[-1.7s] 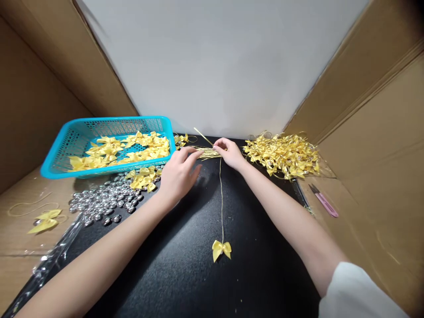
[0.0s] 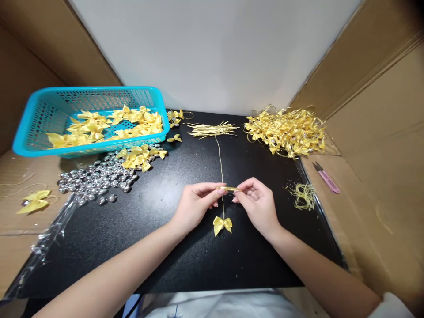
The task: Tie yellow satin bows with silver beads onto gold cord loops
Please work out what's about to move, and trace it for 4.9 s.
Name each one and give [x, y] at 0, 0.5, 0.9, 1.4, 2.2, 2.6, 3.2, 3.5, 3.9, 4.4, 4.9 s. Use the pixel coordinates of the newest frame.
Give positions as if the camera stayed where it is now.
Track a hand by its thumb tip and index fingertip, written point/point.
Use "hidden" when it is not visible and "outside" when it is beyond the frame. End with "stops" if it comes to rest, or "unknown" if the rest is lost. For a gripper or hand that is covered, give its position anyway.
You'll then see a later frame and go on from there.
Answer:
short gold cord piece: [229, 189] [229, 196] [228, 204] [231, 203] [233, 203] [233, 204] [228, 205] [229, 204] [230, 203] [229, 205] [234, 205]
left hand: [226, 192]/[227, 187] [226, 194]/[229, 188] [225, 197]/[229, 188] [224, 197]/[229, 188] [228, 199]/[230, 190] [227, 198]/[228, 198] [224, 197]/[227, 198] [225, 197]/[228, 199] [225, 196]/[229, 199] [226, 197]/[227, 202] [219, 223]/[216, 219]
right hand: [233, 191]/[239, 193] [233, 195]/[236, 198] [231, 197]/[228, 196] [230, 195]/[228, 193] [231, 193]/[232, 197] [233, 193]/[235, 199] [228, 198]/[232, 197] [231, 195]/[228, 198] [230, 196]/[226, 194] [231, 195]/[228, 201] [233, 196]/[232, 204]

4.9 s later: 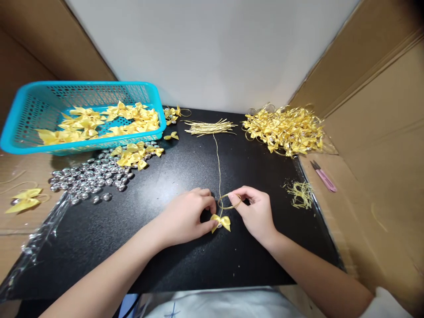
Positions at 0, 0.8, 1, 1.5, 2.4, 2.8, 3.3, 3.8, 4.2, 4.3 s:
yellow satin bow with silver bead: [221, 223] [224, 198] [224, 197] [219, 198] [223, 198] [221, 197] [220, 196] [168, 151] [151, 145] [149, 144]
short gold cord piece: [231, 204] [230, 207] [232, 207] [228, 204] [227, 208] [220, 200] [217, 196] [157, 156] [137, 151] [133, 151]
long yellow thread with needle: [219, 171] [218, 164] [219, 163] [219, 164] [219, 164] [218, 163] [225, 164] [201, 181] [199, 167] [205, 162]
left hand: [216, 222]/[214, 218] [224, 199]/[220, 203] [226, 201]/[220, 203] [228, 199]/[220, 211] [226, 201]/[218, 216] [222, 201]/[211, 214] [220, 194]/[212, 209] [165, 153]/[170, 162] [149, 146]/[150, 154] [147, 144]/[146, 153]
right hand: [230, 195]/[229, 202] [229, 197]/[227, 200] [229, 197]/[228, 202] [228, 197]/[226, 202] [229, 198]/[230, 203] [227, 200]/[218, 191] [228, 201]/[230, 210] [226, 203]/[227, 220] [239, 182]/[235, 185] [249, 171]/[248, 170]

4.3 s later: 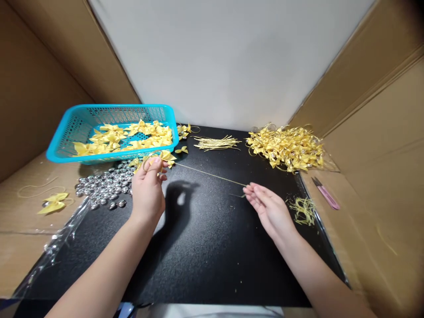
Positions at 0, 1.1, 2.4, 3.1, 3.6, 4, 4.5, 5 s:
yellow satin bow with silver bead: [168, 158] [181, 165] [181, 157] [230, 233] [234, 215] [229, 198] stops
short gold cord piece: [153, 163] [171, 169] [173, 161] [220, 223] [225, 210] [218, 194] stops
long yellow thread with needle: [212, 175] [228, 180] [223, 195] [243, 192] [254, 186] [246, 188] stops
left hand: [165, 158]/[163, 165] [183, 165]/[178, 171] [181, 159]/[173, 164] [237, 233]/[221, 238] [239, 218]/[232, 225] [232, 196]/[228, 203] [230, 199]/[229, 207] [233, 199]/[232, 207]
right hand: [252, 184]/[251, 184] [280, 176]/[282, 172] [257, 211]/[257, 215] [250, 152]/[247, 155] [280, 139]/[274, 140] [241, 210]/[239, 218] [243, 206]/[242, 217] [243, 206]/[240, 214]

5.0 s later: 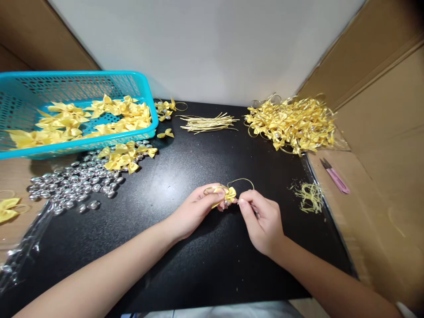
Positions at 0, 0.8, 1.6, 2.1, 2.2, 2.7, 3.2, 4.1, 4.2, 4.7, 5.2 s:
short gold cord piece: [213, 192] [212, 192] [209, 193] [209, 194] [208, 195] [209, 198] [208, 200] [211, 193] [212, 194] [211, 192] [213, 196]
left hand: [230, 194]/[230, 203] [230, 195]/[229, 203] [230, 196]/[229, 206] [230, 198]/[226, 206] [230, 198]/[226, 207] [229, 195]/[224, 208] [230, 196]/[222, 210] [229, 198]/[220, 210] [229, 199]/[220, 210] [231, 195]/[223, 209] [230, 196]/[225, 206]

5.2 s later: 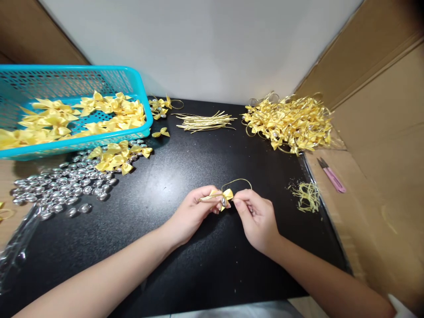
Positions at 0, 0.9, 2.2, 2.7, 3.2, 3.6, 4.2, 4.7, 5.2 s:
short gold cord piece: [210, 198] [205, 197] [207, 202] [206, 205] [209, 209] [206, 206] [206, 196] [207, 198] [209, 190]
left hand: [228, 198]/[223, 207] [226, 197]/[223, 208] [225, 199]/[220, 212] [225, 197]/[221, 214] [227, 200]/[223, 215] [226, 200]/[220, 213] [227, 202]/[219, 216] [229, 202]/[220, 216] [225, 194]/[219, 212]

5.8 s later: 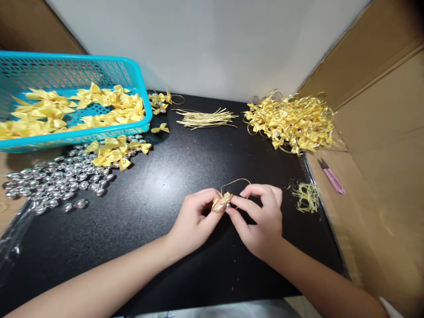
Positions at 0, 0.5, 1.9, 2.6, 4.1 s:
yellow satin bow with silver bead: [223, 202] [227, 200] [213, 181] [206, 175] [210, 177]
short gold cord piece: [217, 207] [219, 207] [203, 185] [196, 177] [205, 170]
long yellow thread with needle: [240, 179] [243, 180] [273, 185] [280, 172] [302, 172]
left hand: [227, 203]/[222, 217] [227, 201]/[223, 215] [213, 179]/[208, 196] [209, 175]/[209, 181] [211, 177]/[206, 189]
right hand: [233, 203]/[228, 202] [242, 203]/[234, 210] [293, 175]/[292, 180] [403, 184]/[373, 149] unknown

